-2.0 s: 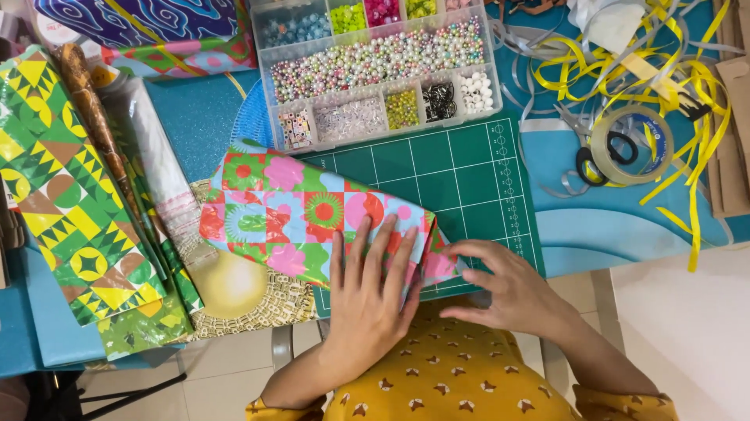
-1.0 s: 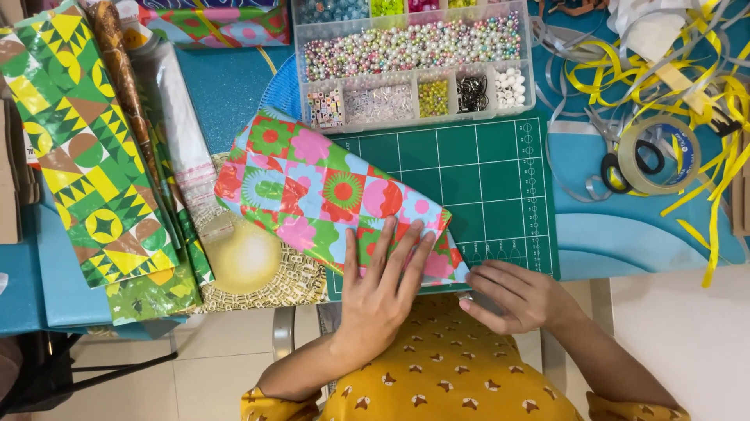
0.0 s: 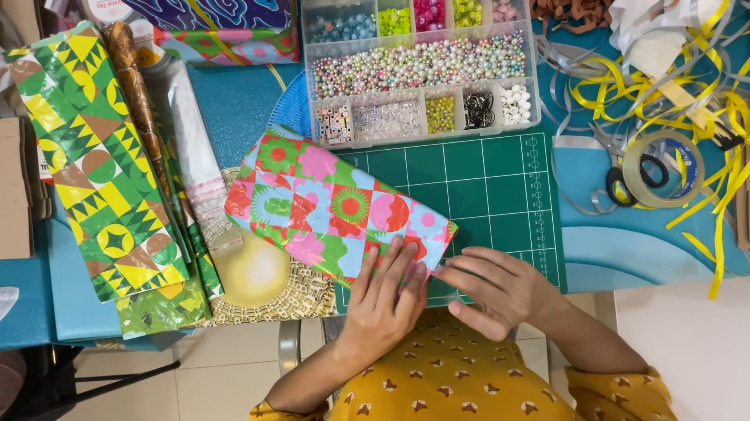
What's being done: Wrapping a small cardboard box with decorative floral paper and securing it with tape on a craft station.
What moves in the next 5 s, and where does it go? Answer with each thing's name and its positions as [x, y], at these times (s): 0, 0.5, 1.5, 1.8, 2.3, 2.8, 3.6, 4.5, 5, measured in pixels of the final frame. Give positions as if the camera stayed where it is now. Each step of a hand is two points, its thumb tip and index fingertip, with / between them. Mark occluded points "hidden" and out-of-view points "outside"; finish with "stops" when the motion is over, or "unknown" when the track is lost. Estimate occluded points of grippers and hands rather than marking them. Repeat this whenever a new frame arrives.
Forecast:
left hand: [426, 278]/[423, 268] [421, 278]/[421, 269] [423, 275]/[421, 267] [422, 276]/[420, 264] [419, 275]/[420, 264] [421, 276]/[420, 265] [424, 274]/[419, 262] [426, 277]/[418, 269] [420, 327]/[428, 302]
right hand: [449, 299]/[449, 297] [454, 292]/[458, 282] [434, 270]/[437, 257] [435, 271]/[437, 263] [457, 289]/[464, 289] [441, 274]/[448, 265] [429, 260]/[429, 252] [429, 229]/[418, 195] [434, 258]/[431, 220]

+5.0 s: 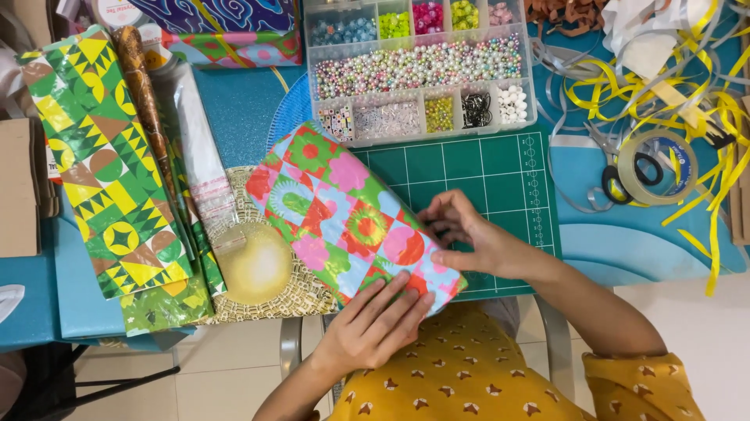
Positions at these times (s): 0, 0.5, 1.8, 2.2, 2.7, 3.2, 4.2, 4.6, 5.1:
box wrapped in floral paper: [352, 220] [480, 177] [389, 219] [389, 223] [390, 230] [387, 236] stops
left hand: [421, 323]/[429, 298] [433, 306]/[343, 235] [463, 280]/[462, 216] [458, 259]/[453, 224] [460, 267]/[451, 239] [458, 274]/[472, 225] [449, 265]/[447, 251] [471, 277]/[453, 238] [485, 284]/[454, 236]
right hand: [435, 257]/[432, 220] [429, 289]/[476, 224] [476, 212]/[503, 191] [504, 243]/[514, 191] [489, 282]/[524, 212] [509, 265]/[524, 224] [483, 275]/[483, 267] [475, 263]/[462, 246] [452, 215]/[435, 176]

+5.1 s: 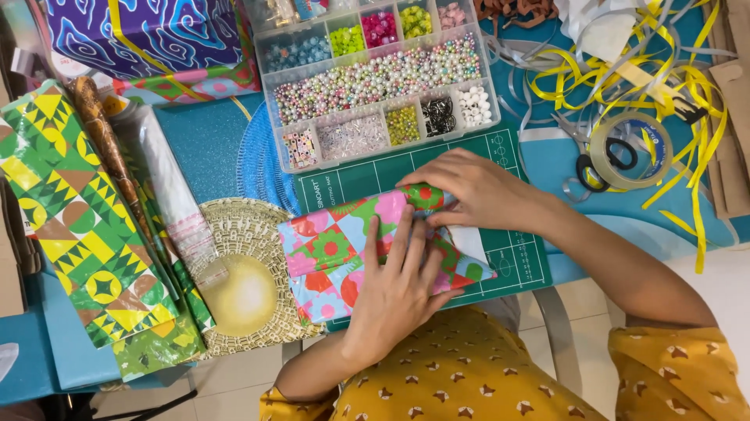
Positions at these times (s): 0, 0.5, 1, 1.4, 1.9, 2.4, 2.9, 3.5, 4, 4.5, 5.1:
left hand: [467, 289]/[430, 244] [465, 290]/[427, 254] [463, 290]/[427, 255] [462, 288]/[427, 255] [454, 291]/[426, 267] [458, 296]/[430, 267] [457, 294]/[428, 265] [448, 289]/[429, 275] [430, 290]/[414, 287] [431, 289]/[406, 291] [422, 283]/[414, 269]
right hand: [428, 221]/[405, 185] [474, 173]/[460, 149] [459, 163]/[472, 156] [447, 196]/[433, 159] [428, 187]/[427, 179] [436, 187]/[437, 184] [414, 204]/[415, 189] [435, 254]/[414, 233] [427, 309]/[429, 286] [450, 281]/[450, 273] [434, 299]/[435, 273]

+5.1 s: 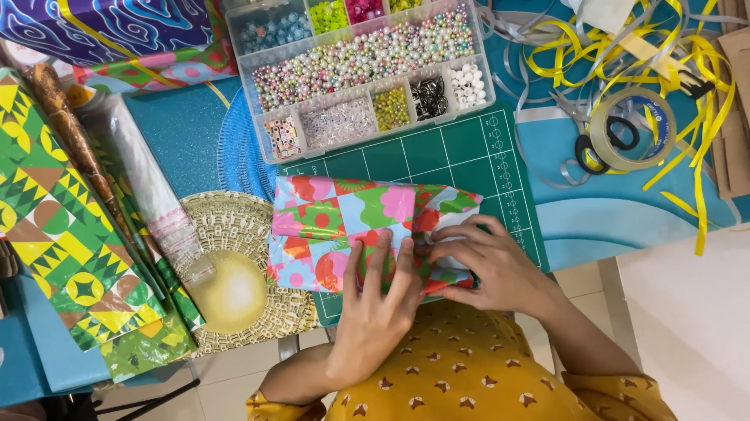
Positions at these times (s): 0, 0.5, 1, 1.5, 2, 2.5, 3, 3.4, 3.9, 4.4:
left hand: [419, 276]/[410, 262] [414, 267]/[407, 270] [420, 269]/[405, 281] [416, 270]/[393, 236] [406, 270]/[398, 233] [403, 274]/[400, 271] [414, 264]/[405, 254] [400, 265]/[402, 244] [394, 261]/[397, 236] [404, 265]/[419, 241]
right hand: [432, 290]/[432, 264] [443, 254]/[443, 248] [472, 270]/[472, 231] [437, 250]/[443, 241] [410, 234]/[424, 221] [422, 264]/[427, 236] [420, 248]/[429, 236] [415, 236]/[430, 223] [421, 249]/[441, 234] [459, 245]/[461, 237]

